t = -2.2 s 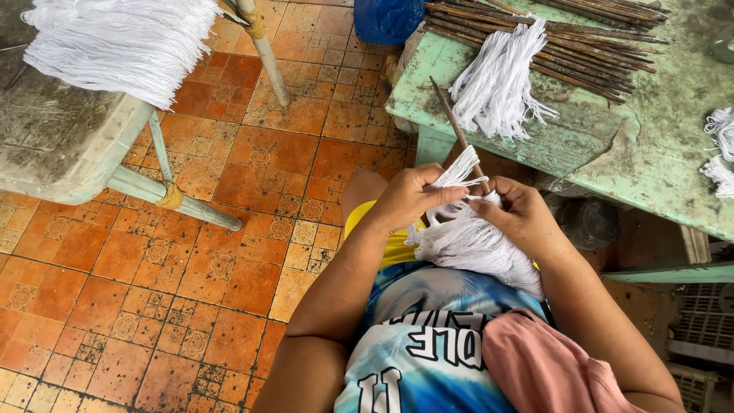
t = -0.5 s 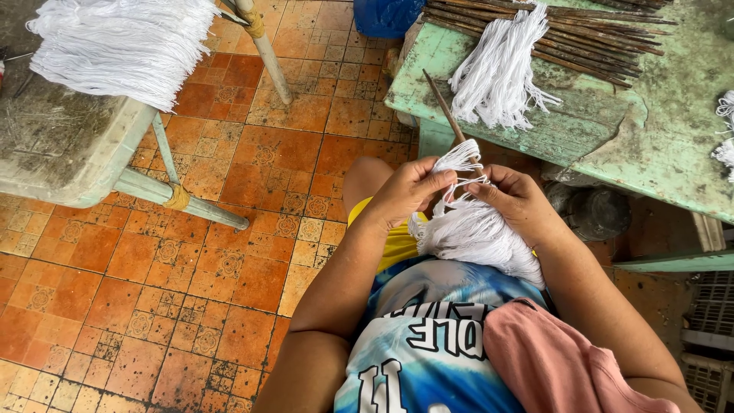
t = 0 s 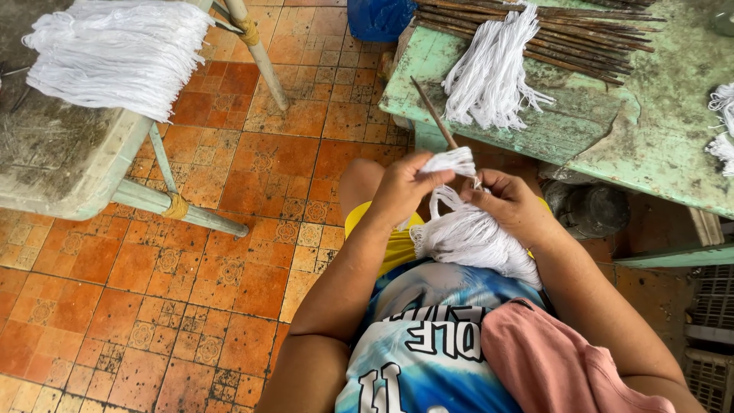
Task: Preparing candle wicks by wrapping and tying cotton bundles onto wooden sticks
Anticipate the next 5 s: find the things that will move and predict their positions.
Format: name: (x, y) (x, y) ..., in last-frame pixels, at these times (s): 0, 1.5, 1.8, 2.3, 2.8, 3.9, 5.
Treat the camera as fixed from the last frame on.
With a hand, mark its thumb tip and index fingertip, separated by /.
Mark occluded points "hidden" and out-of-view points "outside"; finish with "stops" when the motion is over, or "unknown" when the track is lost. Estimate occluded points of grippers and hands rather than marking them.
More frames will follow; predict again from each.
wooden stick loaded with white cotton wicks: (476, 237) (485, 132) (494, 120) (520, 184) (515, 211) (522, 213) (509, 211)
thin brown wooden stick: hidden hidden outside outside (330, 33) (545, 132) (534, 14)
small white cotton wick bundle: (450, 162) (494, 144) (502, 132) (511, 129) (505, 140) (498, 143) (497, 55)
left hand: (452, 175)/(448, 175) outside outside outside outside (437, 147)/(441, 143) (479, 27)/(501, 15)
right hand: (461, 191)/(467, 193) (506, 151)/(489, 135) (512, 139)/(492, 121) (525, 145)/(500, 119) (529, 146)/(481, 136) (580, 114)/(490, 122) (483, 179)/(483, 183)

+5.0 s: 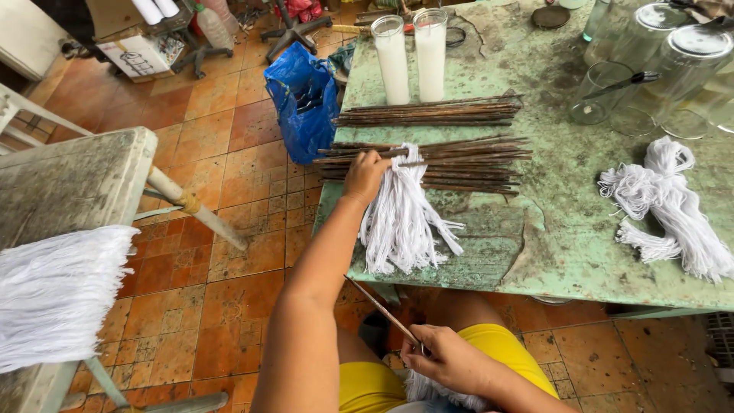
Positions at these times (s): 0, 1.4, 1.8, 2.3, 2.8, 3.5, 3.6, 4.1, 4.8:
wooden stick loaded with white cotton wicks: (442, 388) (453, 408) (455, 410) (455, 411) (452, 409) outside outside (449, 412) (453, 410)
small white cotton wick bundle: hidden hidden hidden hidden hidden (386, 323) (394, 341) (399, 343) (410, 341)
left hand: (376, 172)/(391, 158) (421, 363)/(425, 365) (411, 360)/(422, 369) (428, 376)/(420, 355) (409, 354)/(414, 355) (367, 329)/(378, 332) (407, 365)/(411, 353) (405, 364)/(411, 357) (414, 359)/(412, 353)
right hand: (406, 356)/(408, 359) (434, 349)/(423, 348) (431, 361)/(428, 346) (426, 362)/(426, 346) (430, 366)/(424, 340) (433, 353)/(413, 334) (431, 357)/(414, 336) (428, 371)/(417, 336) (427, 371)/(420, 334)

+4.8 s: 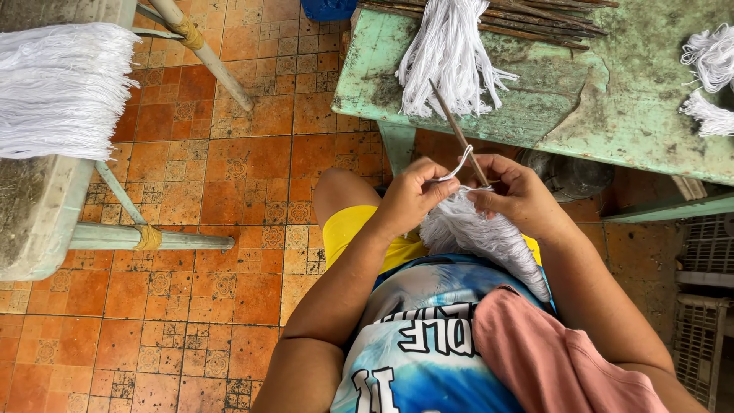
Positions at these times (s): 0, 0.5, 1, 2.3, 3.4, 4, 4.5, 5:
wooden stick loaded with white cotton wicks: (484, 235) (484, 234) (483, 236) (478, 239) (464, 236) (455, 236) (460, 248) (460, 240)
small white cotton wick bundle: (455, 168) (444, 151) (452, 169) (449, 171) (419, 165) (409, 194) (433, 187) (436, 185)
left hand: (457, 184)/(454, 181) (435, 151)/(437, 156) (462, 199)/(458, 191) (456, 200)/(451, 205) (421, 173)/(429, 176) (341, 213)/(344, 200) (449, 161)/(473, 170) (451, 151)/(465, 176)
right hand: (466, 199)/(464, 166) (466, 201)/(464, 153) (468, 196)/(466, 156) (464, 195)/(461, 151) (462, 197)/(460, 169) (454, 203)/(441, 183) (451, 218)/(443, 208) (463, 232)/(473, 192)

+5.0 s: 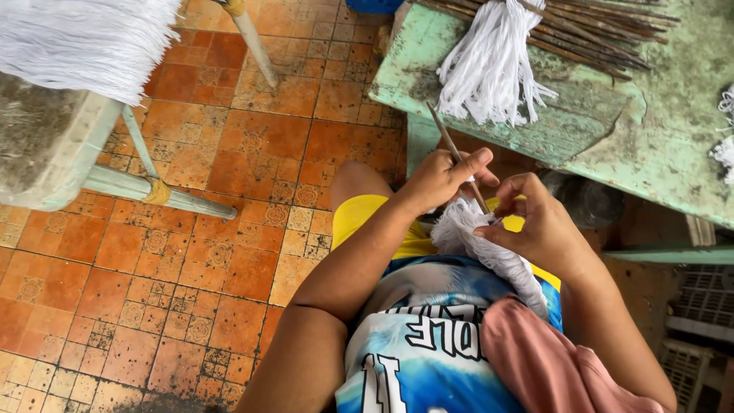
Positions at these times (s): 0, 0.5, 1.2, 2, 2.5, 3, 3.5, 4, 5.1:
wooden stick loaded with white cotton wicks: (482, 239) (488, 243) (496, 247) stops
small white cotton wick bundle: (468, 181) (466, 175) (476, 175) (485, 172) (483, 175) (483, 177) stops
left hand: (492, 150)/(497, 177) (480, 185)/(474, 195) (475, 205)/(477, 203) (478, 186)/(476, 206) (483, 197)/(480, 201) (488, 197)/(478, 206) (481, 187)/(477, 203) (478, 199)/(475, 206) (479, 198)/(473, 206)
right hand: (485, 233)/(502, 195) (488, 226)/(493, 184) (489, 206)/(488, 203) (490, 208)/(490, 207) (487, 208)/(486, 208) (485, 209)/(486, 210) (485, 200)/(484, 209) (484, 199)/(486, 211) (483, 213)/(488, 214)

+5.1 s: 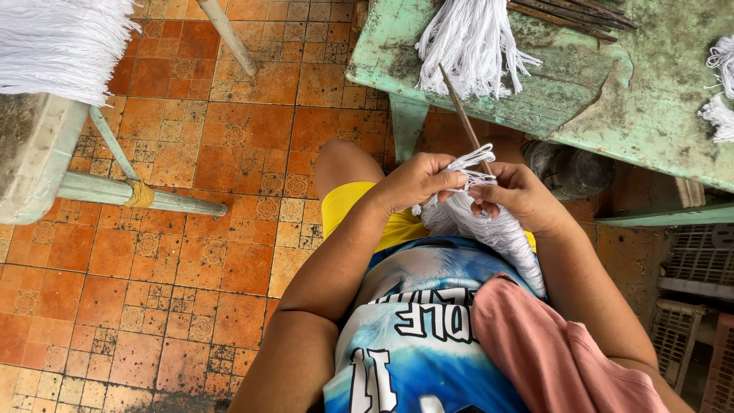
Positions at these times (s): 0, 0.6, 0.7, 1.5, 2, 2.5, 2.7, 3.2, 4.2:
wooden stick loaded with white cotton wicks: (487, 229) (488, 230) (488, 230) (500, 230) (502, 229) (502, 225) (499, 226) (503, 214) (526, 119)
small white cotton wick bundle: (470, 159) (469, 162) (469, 163) (475, 158) (476, 148) (483, 149) (480, 146) (474, 138) (520, 31)
left hand: (465, 177)/(459, 186) (463, 182)/(459, 189) (468, 185)/(463, 191) (509, 219)/(505, 198) (486, 182)/(487, 179) (489, 187)/(484, 180) (483, 182)/(478, 174) (443, 162)/(447, 159) outside
right hand: (470, 193)/(475, 194) (472, 185)/(477, 193) (473, 186)/(475, 191) (502, 186)/(491, 182) (498, 193)/(492, 170) (506, 181)/(506, 161) (503, 175)/(501, 157) (509, 147)/(503, 164) (530, 40)/(507, 21)

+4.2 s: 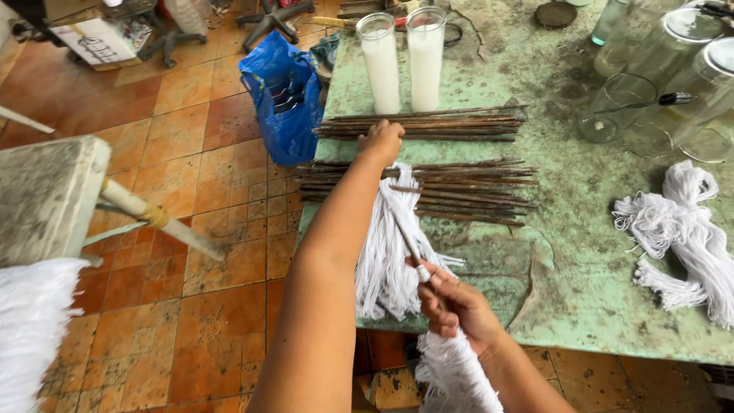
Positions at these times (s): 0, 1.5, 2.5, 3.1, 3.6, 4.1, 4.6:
wooden stick loaded with white cotton wicks: (456, 367) outside outside outside outside outside outside
thin brown wooden stick: (422, 124) (218, 293) (404, 346) (333, 241) (404, 167) hidden hidden
small white cotton wick bundle: (422, 273) (370, 397) (418, 355) (252, 303) (389, 208) hidden hidden
left hand: (397, 139)/(402, 134) (190, 286)/(192, 272) (313, 389)/(315, 355) (169, 296)/(190, 272) (352, 172)/(369, 165) (315, 338)/(349, 343) (170, 353)/(211, 356)
right hand: (432, 284)/(409, 261) (399, 387)/(345, 370) (439, 336)/(408, 305) outside/(332, 391) (376, 379)/(363, 359) (353, 390)/(348, 376) outside/(462, 396)

